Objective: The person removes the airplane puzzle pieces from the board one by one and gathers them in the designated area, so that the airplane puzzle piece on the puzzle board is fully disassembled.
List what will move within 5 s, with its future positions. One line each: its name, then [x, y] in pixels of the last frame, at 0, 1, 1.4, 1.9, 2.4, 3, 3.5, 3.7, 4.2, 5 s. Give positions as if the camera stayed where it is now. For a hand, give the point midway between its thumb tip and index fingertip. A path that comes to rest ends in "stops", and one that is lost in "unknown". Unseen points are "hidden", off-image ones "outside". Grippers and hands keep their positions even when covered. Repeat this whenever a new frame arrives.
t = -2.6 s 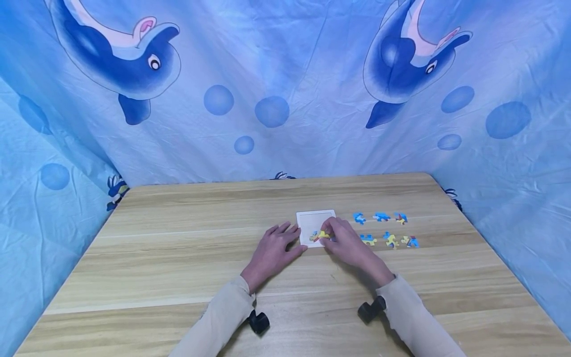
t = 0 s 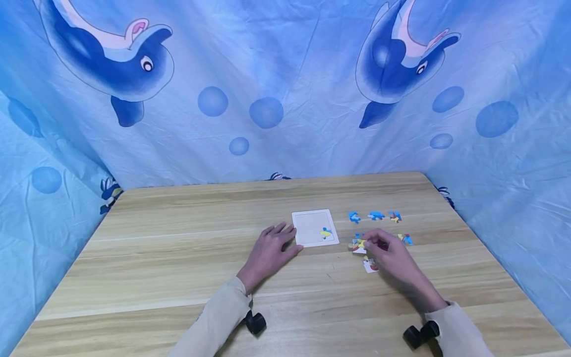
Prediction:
yellow, white and red puzzle piece: [359, 247] [383, 256] [393, 259] [394, 261] stops
right hand: [360, 244] [385, 252] [396, 255] [396, 258] [396, 258] [393, 256] [366, 244] [353, 242] [331, 241] [322, 236]

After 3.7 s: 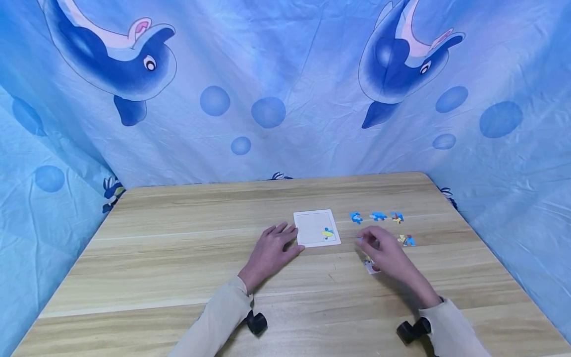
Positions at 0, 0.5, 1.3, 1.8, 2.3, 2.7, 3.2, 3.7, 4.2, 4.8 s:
blue, yellow and white corner puzzle piece: [329, 235] [329, 235] [329, 235] [329, 235] [328, 235] [328, 235] [326, 233] [331, 234] [344, 235] [363, 240]
right hand: [355, 242] [333, 241] [324, 237] [323, 237] [323, 237] [322, 236] [321, 232] [329, 232] [342, 233] [362, 236]

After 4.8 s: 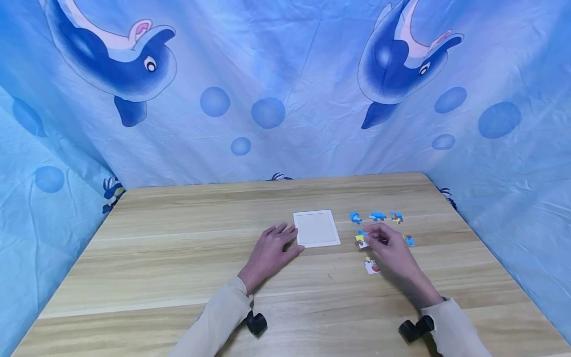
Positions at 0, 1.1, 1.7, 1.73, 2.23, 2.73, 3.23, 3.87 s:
blue, yellow and white corner puzzle piece: [362, 240] [391, 249] [408, 256] [409, 256] [414, 260] stops
right hand: [361, 237] [394, 246] [410, 252] [411, 252] [416, 256] [418, 259] stops

